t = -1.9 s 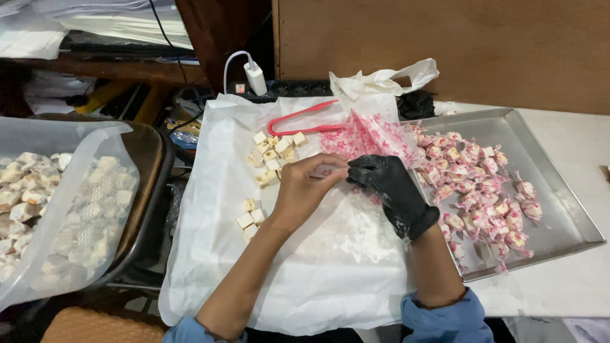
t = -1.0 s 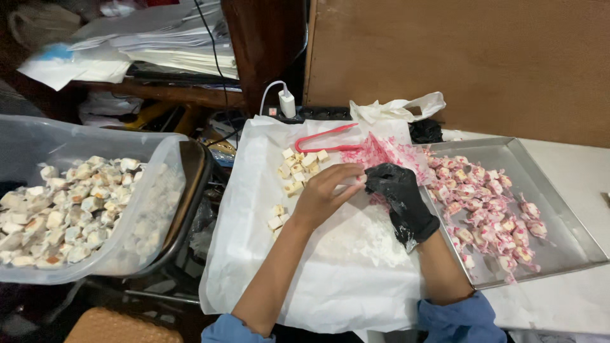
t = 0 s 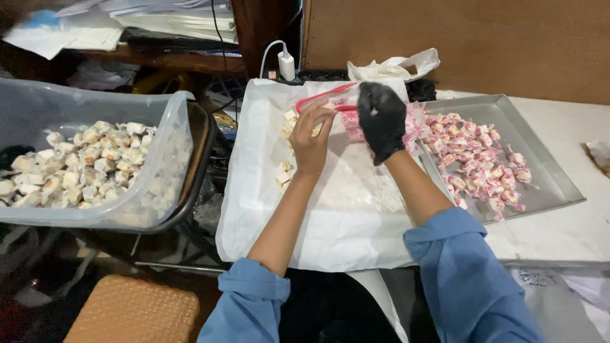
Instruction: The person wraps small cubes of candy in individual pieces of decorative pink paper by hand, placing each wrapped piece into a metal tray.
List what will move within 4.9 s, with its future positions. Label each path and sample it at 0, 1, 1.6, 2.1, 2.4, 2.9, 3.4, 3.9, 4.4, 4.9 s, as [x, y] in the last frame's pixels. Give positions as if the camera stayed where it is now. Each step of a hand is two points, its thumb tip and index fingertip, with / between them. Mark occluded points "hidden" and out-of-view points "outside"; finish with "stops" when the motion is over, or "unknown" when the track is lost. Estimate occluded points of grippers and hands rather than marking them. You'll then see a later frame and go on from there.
candy cube in pink star-patterned paper: [341, 101] [359, 86] [354, 92] [327, 50] [368, 95] [352, 109] [352, 111] [361, 116] stops
left hand: [334, 112]/[333, 112] [354, 79]/[347, 78] [356, 93]/[357, 93] [334, 50]/[323, 43] [362, 95]/[354, 89] [359, 113]/[338, 97] [356, 114]/[342, 104] [365, 119]/[346, 96] [365, 123]/[362, 114] [367, 122]/[357, 115]
right hand: [361, 89]/[362, 91] [360, 103]/[357, 101] [361, 120]/[362, 114] [365, 106]/[367, 101] [372, 112]/[380, 88] [370, 123]/[377, 110] [374, 122]/[372, 117] [373, 125]/[374, 118] [375, 122]/[376, 121] [369, 115]/[377, 114]

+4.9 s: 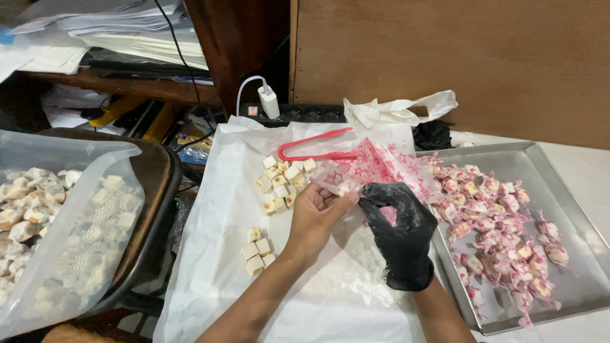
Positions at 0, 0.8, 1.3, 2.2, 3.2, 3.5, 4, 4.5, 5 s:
candy cube in pink star-patterned paper: [347, 188] [346, 187] [344, 188] [341, 184] [349, 189] [349, 189] [354, 188] [366, 202] [363, 205]
left hand: [354, 198]/[344, 183] [362, 198]/[349, 176] [355, 193]/[347, 178] [356, 193]/[335, 160] [364, 202]/[340, 160] [358, 199]/[349, 179] [364, 204]/[359, 183] [354, 204]/[359, 180] [352, 201]/[365, 183]
right hand: [357, 194]/[368, 193] [360, 198]/[381, 182] [363, 211]/[370, 198] [359, 199]/[371, 191] [366, 183]/[385, 170] [364, 198]/[379, 191] [355, 200]/[370, 190] [367, 198]/[381, 187] [365, 200]/[377, 191]

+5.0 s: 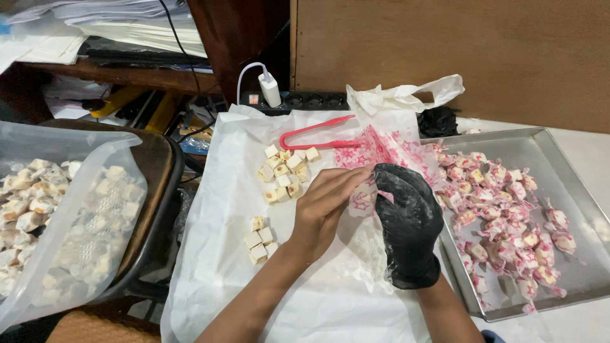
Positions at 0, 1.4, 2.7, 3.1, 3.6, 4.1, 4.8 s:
candy cube in pink star-patterned paper: [366, 193] [371, 182] [369, 185] [361, 182] [358, 184] [359, 182] [350, 184]
left hand: [355, 189]/[368, 170] [361, 191]/[355, 178] [362, 193]/[361, 195] [353, 185]/[349, 185] [355, 184]/[360, 178] [358, 186]/[361, 181] [358, 194]/[353, 174]
right hand: [368, 188]/[380, 179] [349, 190]/[370, 173] [376, 181]/[387, 169] [390, 179]/[379, 177] [361, 191]/[376, 182] stops

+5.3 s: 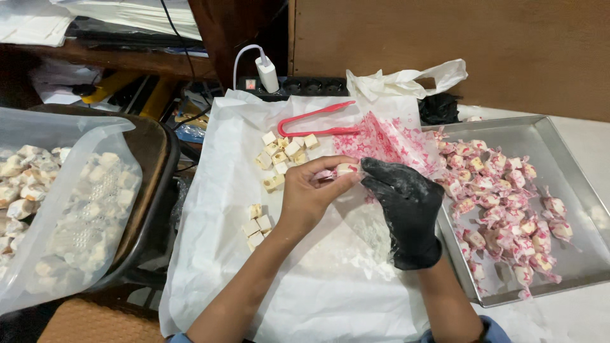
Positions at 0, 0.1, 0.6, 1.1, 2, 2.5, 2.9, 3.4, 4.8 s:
candy cube in pink star-patterned paper: [346, 171] [347, 171] [353, 184] [350, 174] [354, 169] [355, 163] [357, 167] [361, 172] [355, 167]
left hand: [358, 178]/[353, 160] [359, 178]/[354, 158] [361, 190]/[364, 175] [348, 169]/[344, 148] [361, 179]/[347, 145] [360, 176]/[346, 141] [358, 179]/[352, 154] [342, 168]/[346, 161] [337, 164]/[316, 157]
right hand: [363, 177]/[372, 168] [362, 182]/[371, 169] [367, 183]/[378, 162] [357, 180]/[369, 172] [371, 178]/[384, 157] [370, 172]/[394, 149] [367, 182]/[393, 145] [373, 176]/[393, 154] [368, 188]/[381, 166]

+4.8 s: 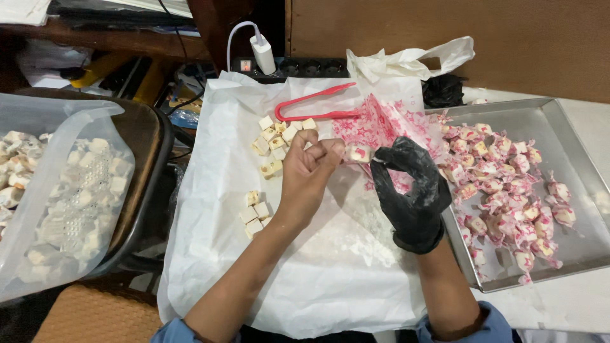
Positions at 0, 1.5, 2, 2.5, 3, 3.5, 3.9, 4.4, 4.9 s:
candy cube in pink star-patterned paper: [358, 153] [350, 151] [357, 154] [357, 154] [364, 152] [362, 161] [354, 156] [492, 136] [550, 188]
left hand: [339, 150]/[317, 143] [327, 149]/[298, 143] [337, 154]/[313, 138] [339, 151]/[321, 140] [346, 157]/[316, 137] [347, 165]/[322, 166] [339, 156]/[316, 156] [314, 139]/[289, 114] [271, 126]/[264, 114]
right hand: [371, 175]/[386, 151] [362, 161]/[405, 126] [369, 159]/[378, 151] [368, 175]/[377, 162] [381, 153]/[408, 131] [374, 172]/[386, 128] [371, 159]/[366, 128] [411, 142]/[402, 115] [366, 153]/[388, 145]

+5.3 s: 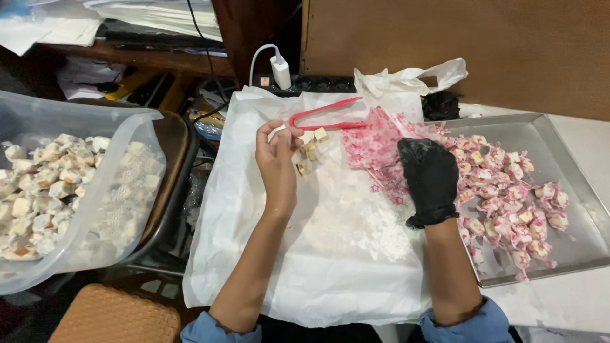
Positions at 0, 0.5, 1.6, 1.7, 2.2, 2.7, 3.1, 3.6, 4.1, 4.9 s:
pink star-patterned wrapper sheet: [376, 143] [369, 129] [240, 143] [241, 144] [245, 146] [263, 143] [315, 115] [315, 123] [334, 130] [361, 137]
cream candy cube: hidden hidden hidden hidden [307, 187] [341, 167] [362, 179] [350, 195] [369, 161] [367, 144]
left hand: [284, 135]/[281, 126] [332, 145]/[313, 123] [229, 137]/[230, 124] [233, 138]/[234, 124] [236, 141]/[238, 125] [248, 133]/[251, 118] [308, 110]/[312, 108] [309, 117]/[311, 113] [323, 121]/[327, 125] [326, 128]/[343, 132]
right hand: [396, 144]/[408, 144] [399, 135]/[403, 136] [281, 207]/[268, 189] [284, 204]/[269, 188] [295, 200]/[297, 184] [334, 177]/[331, 158] [357, 190]/[349, 172] [340, 203]/[337, 182] [355, 175]/[363, 149] [362, 151]/[378, 142]

